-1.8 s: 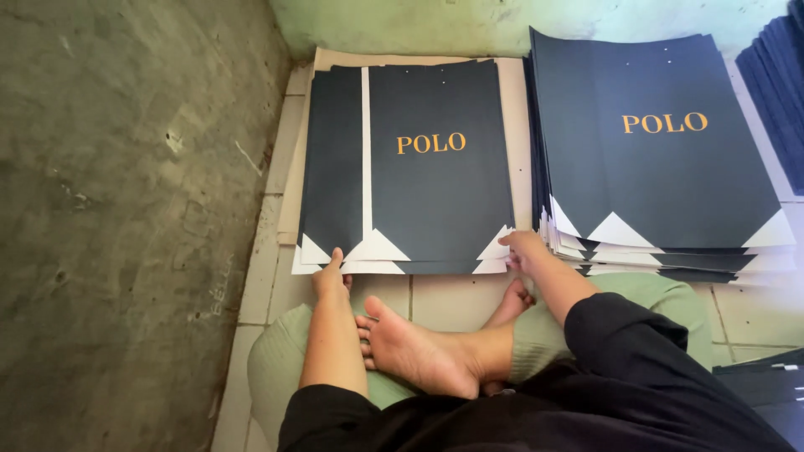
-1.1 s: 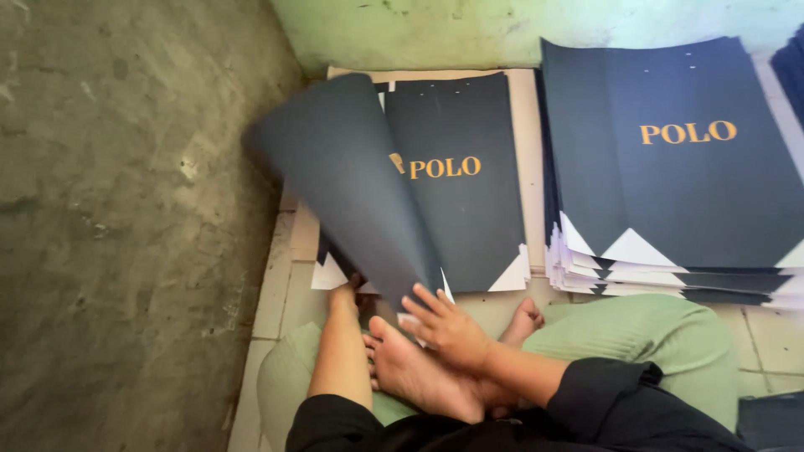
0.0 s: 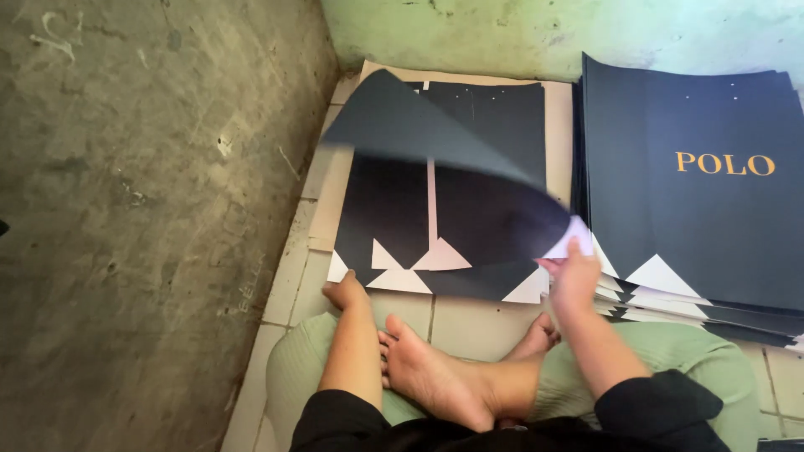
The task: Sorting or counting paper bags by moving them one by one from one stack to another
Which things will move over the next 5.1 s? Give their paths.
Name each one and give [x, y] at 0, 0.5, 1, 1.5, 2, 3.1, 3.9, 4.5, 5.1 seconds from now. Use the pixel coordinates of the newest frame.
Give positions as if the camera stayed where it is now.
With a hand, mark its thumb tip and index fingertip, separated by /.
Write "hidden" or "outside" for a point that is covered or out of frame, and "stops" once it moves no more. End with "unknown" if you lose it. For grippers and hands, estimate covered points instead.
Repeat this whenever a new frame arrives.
navy POLO paper bag with white strip: [440, 169] [465, 171] [464, 167] [489, 165] [588, 179] [736, 137] [679, 183] [691, 179] [681, 165]
left hand: [346, 270]/[330, 277] [363, 248]/[350, 238] [374, 251]/[367, 245] [366, 247]/[365, 246] [376, 244]/[374, 240] [541, 212]/[542, 187] [429, 242]/[420, 220] [351, 263]/[338, 255] [355, 249]/[338, 236]
right hand: [576, 242]/[573, 239] [580, 241]/[576, 243] [523, 247]/[523, 254] [554, 254]/[558, 257] [687, 294]/[684, 289] [727, 332]/[713, 319] [717, 288]/[715, 288] [765, 284]/[799, 284] [516, 246]/[527, 230]

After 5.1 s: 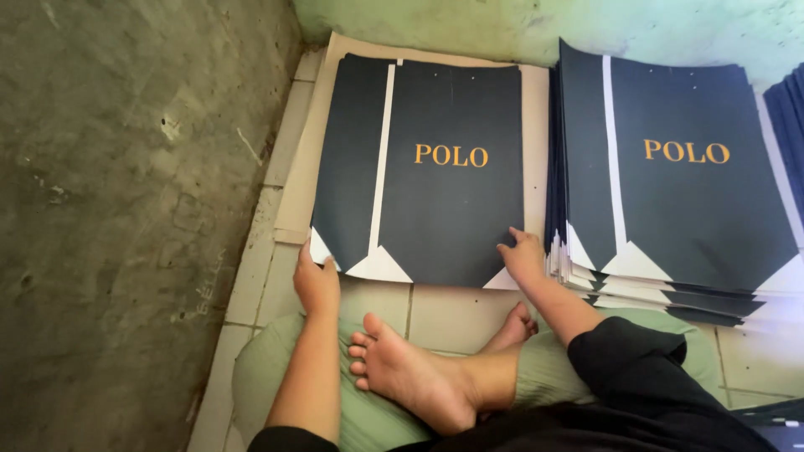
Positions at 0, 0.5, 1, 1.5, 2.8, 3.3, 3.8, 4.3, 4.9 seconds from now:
navy POLO paper bag with white strip: [423, 172] [424, 172] [429, 168] [493, 153] [689, 167] stops
navy POLO paper bag with white strip: hidden hidden hidden [359, 195] [427, 167] [431, 162] [446, 168] [460, 164] [594, 60]
left hand: [331, 256]/[311, 240] [328, 253]/[320, 255] [331, 258]/[315, 252] [336, 253]/[323, 251] [342, 256]/[344, 256] [338, 253]/[341, 258] [329, 249]/[321, 235] [340, 254]/[339, 242] [366, 269]/[367, 260]
right hand: [499, 245]/[510, 228] [454, 276]/[435, 302] [472, 259]/[478, 261] [578, 234]/[585, 231] [731, 271]/[770, 262] [552, 244]/[522, 262] [540, 258]/[546, 243] [560, 250]/[565, 238] [669, 292]/[663, 267]

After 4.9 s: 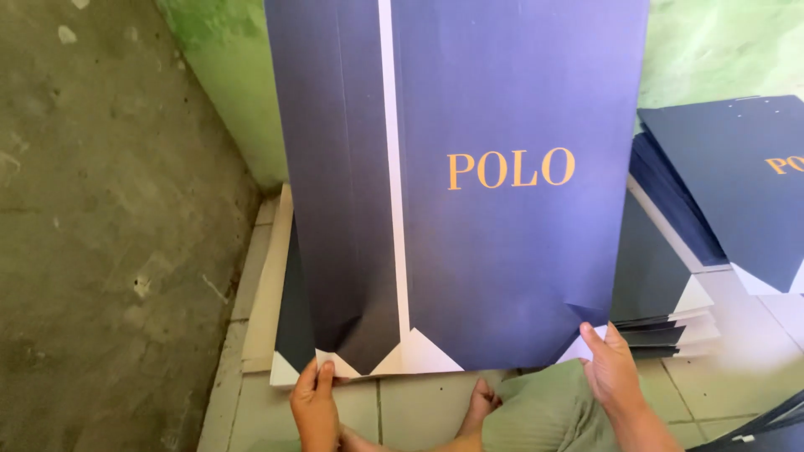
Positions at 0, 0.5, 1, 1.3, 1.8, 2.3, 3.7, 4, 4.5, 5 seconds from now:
navy POLO paper bag with white strip: [462, 169] [493, 168] [561, 228] [570, 249] [570, 236] [563, 222] [563, 222] [563, 222] hidden hidden
navy POLO paper bag with white strip: [295, 314] [295, 314] [295, 314] [295, 314] [295, 314] [295, 314] [383, 242] [492, 216] [563, 240] [566, 231]
left hand: [328, 368]/[329, 360] [358, 351]/[360, 341] [466, 328]/[467, 312] [493, 343]/[496, 322] [491, 320]/[467, 298] [342, 337]/[315, 337] [331, 331]/[308, 326] [339, 328]/[326, 323] [352, 340]/[336, 330] [353, 340]/[336, 329]
right hand: [585, 329]/[576, 308] [609, 323]/[602, 308] [679, 307]/[684, 296] [702, 317]/[711, 311] [674, 312]/[691, 310] [470, 312]/[471, 290] [503, 293]/[505, 281] [620, 290]/[622, 279] [696, 295]/[695, 290] [650, 316]/[646, 315]

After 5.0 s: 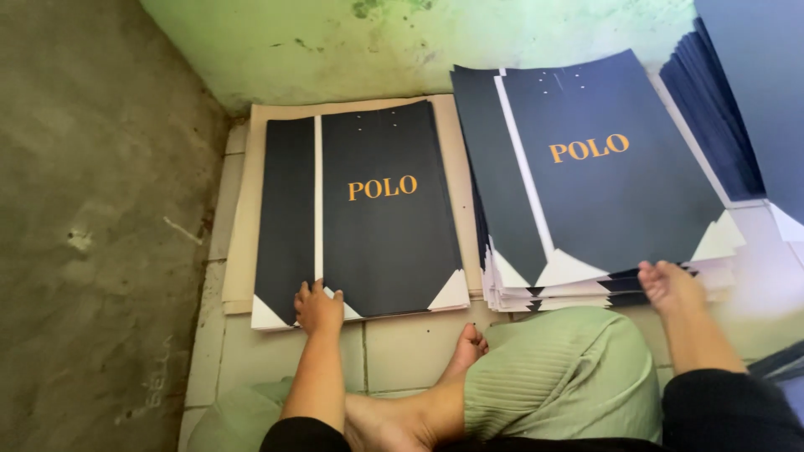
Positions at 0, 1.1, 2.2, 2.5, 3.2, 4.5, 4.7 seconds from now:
navy POLO paper bag with white strip: [357, 211] [354, 213] [381, 183] [497, 169] [583, 173] [591, 186] [591, 186]
left hand: [339, 293]/[321, 281] [341, 292]/[323, 283] [320, 284]/[305, 281] [327, 283]/[317, 283] [339, 296]/[323, 284] [368, 301]/[349, 283] [437, 395]/[427, 356]
right hand: [663, 266]/[658, 264] [454, 266]/[463, 250] [489, 239]/[498, 237] [649, 234]/[646, 227] [694, 265]/[700, 258] [531, 297]/[542, 284] [496, 358]/[504, 343]

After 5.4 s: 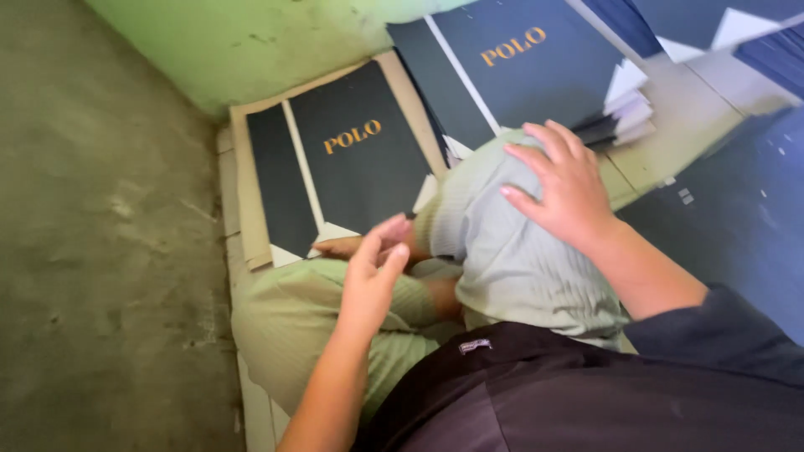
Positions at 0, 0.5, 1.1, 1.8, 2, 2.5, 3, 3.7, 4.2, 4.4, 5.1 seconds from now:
navy POLO paper bag with white strip: [337, 157] [337, 157] [337, 157] [337, 157] [337, 157] [337, 157] [337, 157] [331, 150] [338, 156] [339, 155] [447, 84]
left hand: [406, 248]/[403, 216] [407, 183]/[396, 172] [439, 137]/[416, 136] [468, 137]/[436, 133] [468, 141]/[437, 131] [384, 166]/[374, 172] [380, 210]/[362, 224] [391, 165]/[379, 169] [405, 199]/[394, 203] [405, 196]/[394, 200] [366, 175]/[356, 165]
right hand: [505, 188]/[507, 142] [525, 148]/[537, 124] [601, 64]/[631, 53] [619, 92]/[637, 71] [613, 95]/[643, 65] [445, 122]/[449, 109] [428, 194]/[443, 183] [395, 196]/[398, 179] [431, 174]/[436, 170] [429, 177]/[431, 166] [577, 146]/[571, 136]

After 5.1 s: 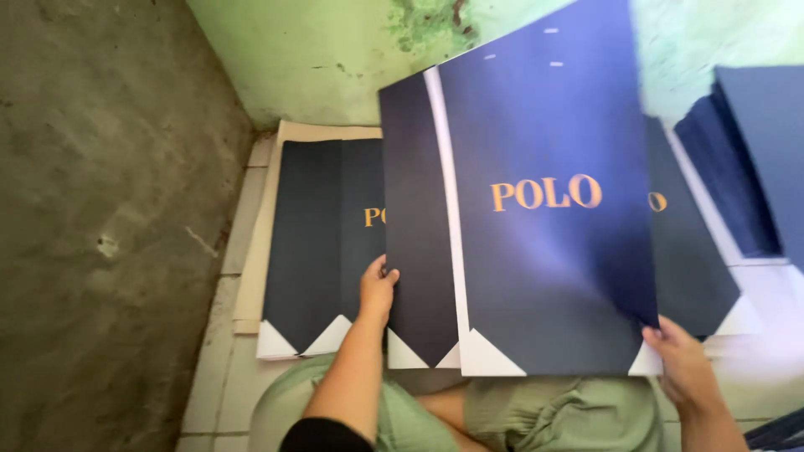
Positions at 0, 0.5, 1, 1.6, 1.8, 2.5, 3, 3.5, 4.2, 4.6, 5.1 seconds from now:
navy POLO paper bag with white strip: [518, 207] [540, 194] [537, 198] [595, 227] [608, 220] [617, 206] [617, 208] [617, 208] [617, 208] hidden hidden
plain navy POLO paper bag: [329, 239] [329, 239] [329, 239] [329, 239] [329, 239] [329, 239] [329, 239] [379, 226] [415, 210] [578, 204] [629, 224]
left hand: [395, 276]/[386, 257] [395, 264]/[393, 242] [398, 264]/[395, 243] [434, 308]/[435, 287] [431, 313]/[426, 295] [439, 333]/[450, 296] [444, 314]/[448, 291] [441, 309]/[427, 292] [414, 273]/[387, 258] [425, 282]/[405, 265] [449, 347]/[468, 318]
right hand: [644, 333]/[638, 314] [641, 336]/[635, 316] [643, 336]/[636, 316] [751, 319]/[736, 313] [742, 326]/[723, 324] [675, 309]/[672, 308] [638, 275]/[654, 257] [467, 297]/[484, 285] [538, 264]/[542, 257] [711, 295]/[708, 288] [746, 301]/[747, 297]

